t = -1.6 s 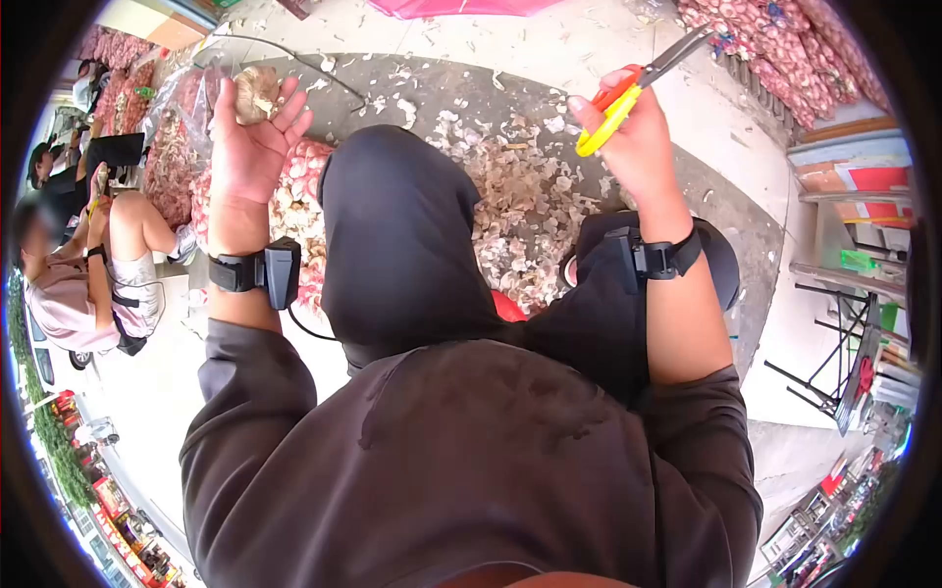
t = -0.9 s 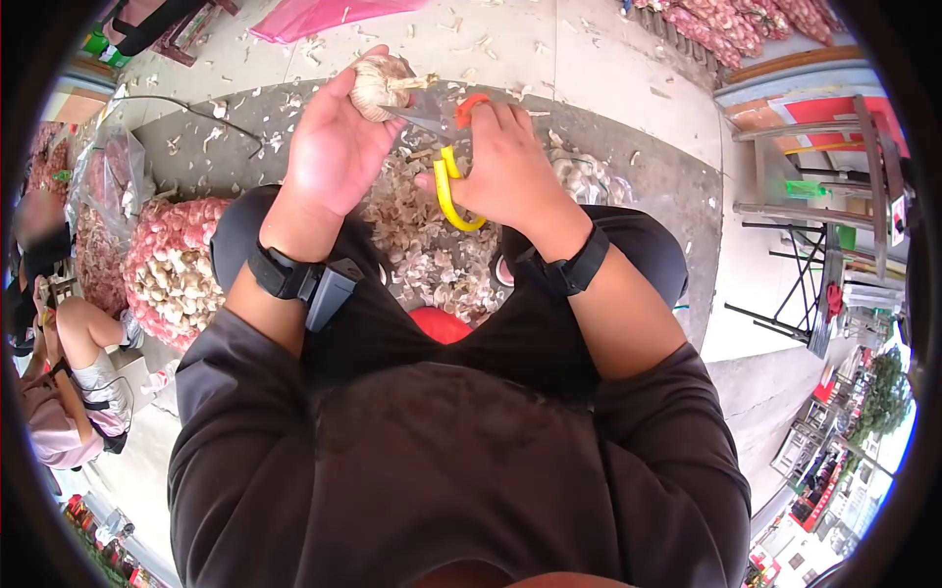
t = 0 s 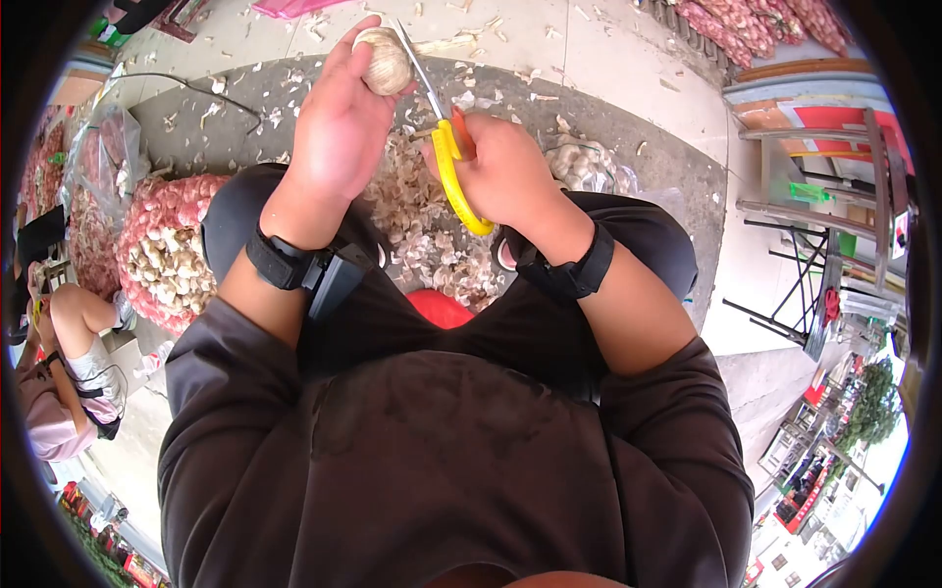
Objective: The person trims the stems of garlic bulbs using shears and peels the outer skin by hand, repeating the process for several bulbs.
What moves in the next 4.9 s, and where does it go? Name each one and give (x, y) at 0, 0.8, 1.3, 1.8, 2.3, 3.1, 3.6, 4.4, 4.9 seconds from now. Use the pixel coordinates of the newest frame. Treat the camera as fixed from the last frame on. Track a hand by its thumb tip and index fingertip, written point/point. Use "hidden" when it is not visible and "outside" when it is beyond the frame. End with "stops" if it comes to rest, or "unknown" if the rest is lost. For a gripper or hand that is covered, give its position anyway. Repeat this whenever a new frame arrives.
garlic bulb: (383, 62) (399, 77) (417, 103) (419, 103) (427, 130) (483, 153) (479, 151) (473, 131) (489, 151)
shears with yellow and orange handles: (445, 129) (467, 168) (471, 173) (689, 218) (638, 322) (637, 304) stops
left hand: (355, 46)/(384, 17) (396, 52)/(412, 49) (400, 65)/(426, 71) (406, 66)/(431, 69) (424, 96)/(444, 91) (487, 175)/(498, 119) (485, 151)/(497, 118) (446, 102)/(471, 91) (452, 106)/(490, 127)
right hand: (427, 155)/(467, 151) (468, 176)/(485, 172) (470, 180)/(489, 175) (685, 249)/(708, 246) (621, 354)/(650, 364) (504, 128)/(480, 154) (505, 132)/(484, 163) (470, 142)/(470, 124) (469, 141)/(475, 165)

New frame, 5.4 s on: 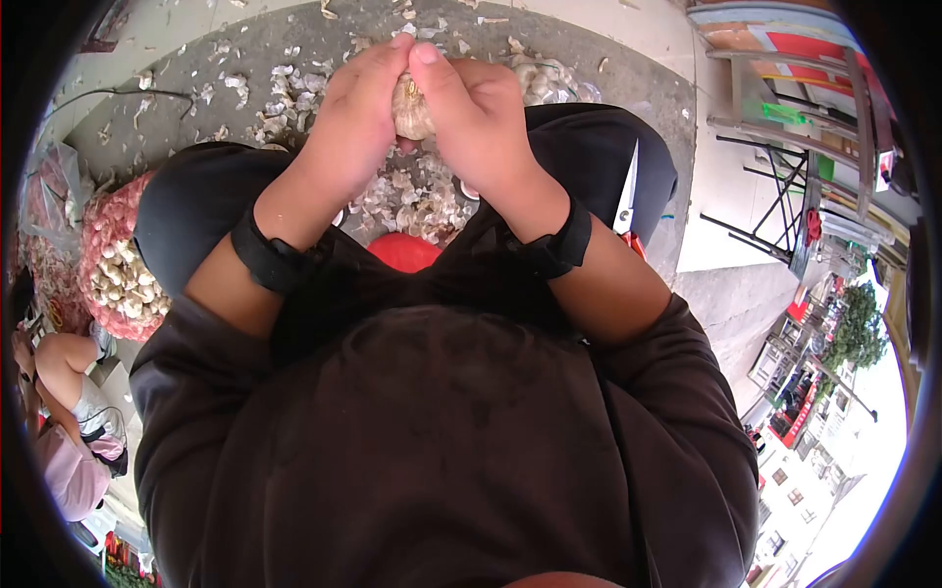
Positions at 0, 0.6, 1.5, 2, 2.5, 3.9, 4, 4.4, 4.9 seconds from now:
garlic bulb: (415, 104) (399, 85) (402, 95) (408, 55) (421, 74) (392, 82) (391, 84) (385, 72) (385, 98)
left hand: (393, 41)/(429, 72) (378, 35)/(417, 70) (372, 34)/(414, 58) (390, 35)/(412, 16) (389, 45)/(422, 33) (400, 100)/(390, 32) (392, 100)/(388, 34) (363, 81)/(389, 29) (386, 111)/(420, 66)
right hand: (412, 55)/(413, 117) (407, 67)/(411, 111) (390, 69)/(413, 110) (452, 38)/(410, 52) (391, 62)/(407, 88) (401, 54)/(390, 66) (410, 46)/(391, 64) (414, 44)/(411, 42) (390, 77)/(390, 104)

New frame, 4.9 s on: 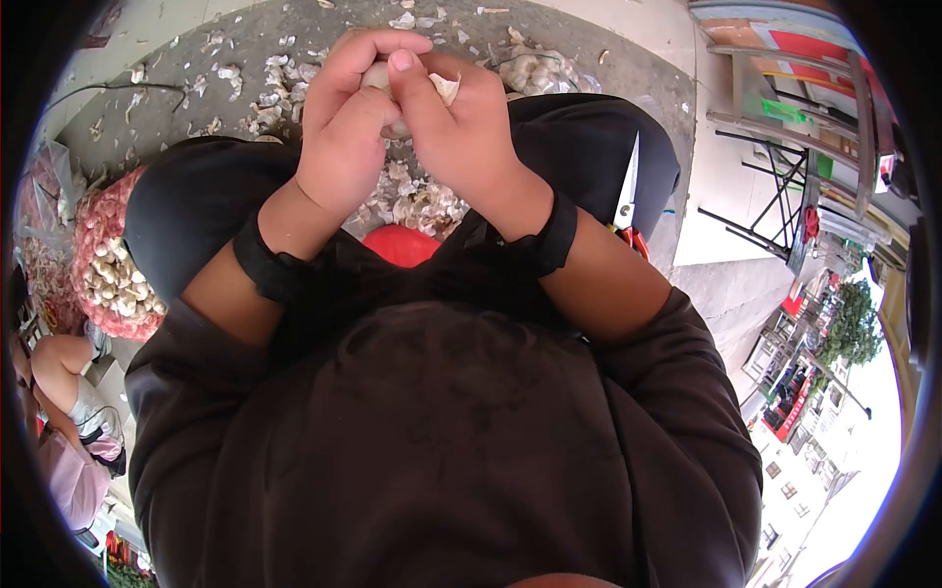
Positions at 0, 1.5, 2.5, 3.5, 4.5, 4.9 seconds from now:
garlic bulb: (387, 88) (401, 74) (367, 57) (414, 87) (400, 97) (407, 100)
left hand: (389, 102)/(425, 54) (385, 38)/(420, 32) (342, 11)/(408, 32) (370, 43)/(407, 61) (374, 47)/(399, 60) (380, 45)/(406, 61)
right hand: (394, 66)/(392, 95) (381, 80)/(388, 60) (376, 104)/(393, 24) (379, 84)/(418, 97) (410, 62)/(419, 102) (440, 60)/(439, 110)

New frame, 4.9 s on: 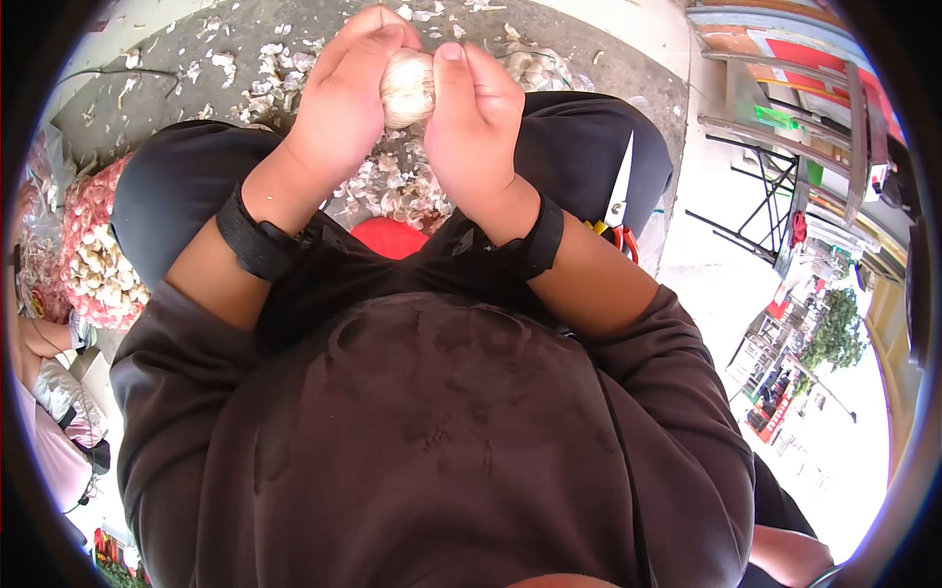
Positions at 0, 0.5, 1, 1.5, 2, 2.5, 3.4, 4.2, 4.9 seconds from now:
garlic bulb: (408, 87) (370, 45) (383, 50) (387, 58) (373, 54) (384, 59) (378, 68) (382, 76) (384, 67)
left hand: (383, 31)/(408, 49) (337, 2)/(354, 9) (365, 12)/(369, 13) (370, 16)/(373, 29) (354, 13)/(364, 22) (367, 17)/(373, 29) (369, 23)/(377, 34) (387, 40)/(382, 47) (361, 16)/(383, 17)
right hand: (443, 48)/(438, 98) (395, 73)/(405, 45) (412, 75)/(421, 75) (415, 79)/(426, 74) (398, 78)/(402, 73) (412, 70)/(419, 75) (405, 77)/(411, 75) (413, 91)/(420, 89) (421, 91)/(426, 85)

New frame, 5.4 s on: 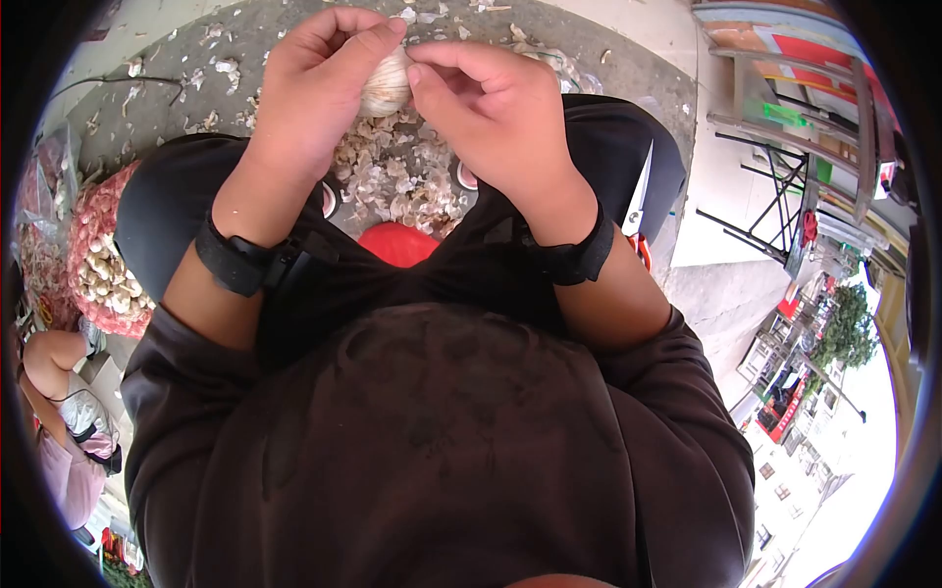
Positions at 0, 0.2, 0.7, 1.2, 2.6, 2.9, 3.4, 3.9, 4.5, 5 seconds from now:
garlic bulb: (381, 79) (382, 82) (381, 85) (385, 65) (390, 73) (387, 76) (388, 63) (581, 167) (658, 214) hidden
left hand: (382, 30)/(387, 28) (381, 32)/(388, 32) (378, 33)/(388, 35) (355, 14)/(384, 18) (385, 30)/(394, 34) (358, 26)/(384, 26) (375, 20)/(409, 16) (459, 151)/(496, 99) (452, 123)/(464, 107) (211, 72)/(247, 29)
right hand: (414, 89)/(417, 67) (418, 84)/(410, 67) (418, 82)/(412, 71) (426, 84)/(425, 68) (416, 101)/(423, 101) (419, 94)/(428, 97) (427, 91)/(448, 5) (561, 186)/(581, 118) (646, 216)/(650, 211) (701, 206)/(697, 197)

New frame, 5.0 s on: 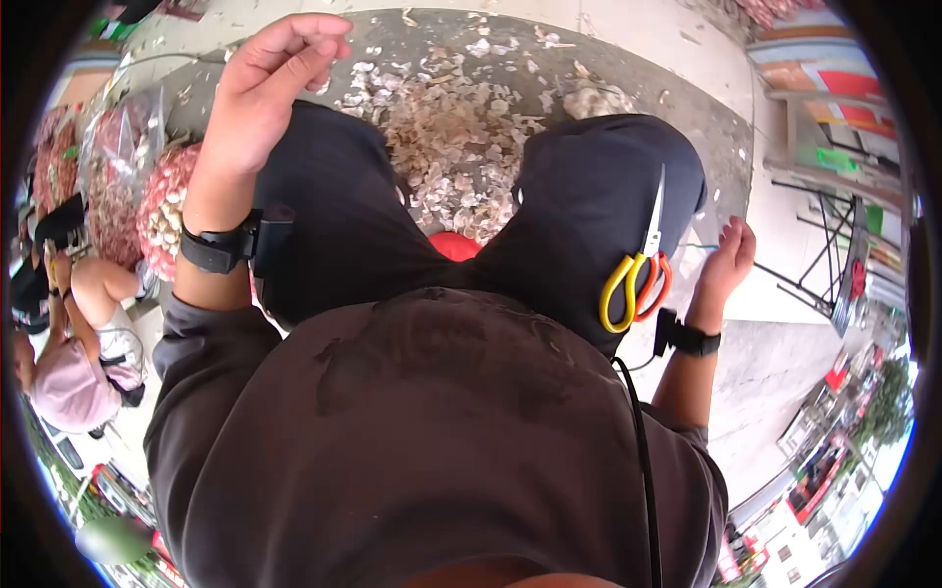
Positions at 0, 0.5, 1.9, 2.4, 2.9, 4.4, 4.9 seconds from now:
shears with yellow and orange handles: (645, 262) (641, 264) (595, 181) (581, 83) outside (578, 6) (491, 62)
garlic bulb with long stem: hidden hidden hidden (189, 228) outside (445, 6) outside
garlic bulb with short stem: hidden hidden hidden (172, 256) (322, 44) (441, 62) (405, 31)
left hand: (324, 50)/(349, 29) (253, 249)/(254, 246) (278, 251)/(260, 256) (175, 229)/(194, 217) outside outside outside
right hand: (734, 226)/(732, 219) (638, 288)/(647, 261) (567, 185)/(573, 136) (547, 86)/(542, 33) (432, 9)/outside (520, 2)/outside (454, 88)/(481, 40)

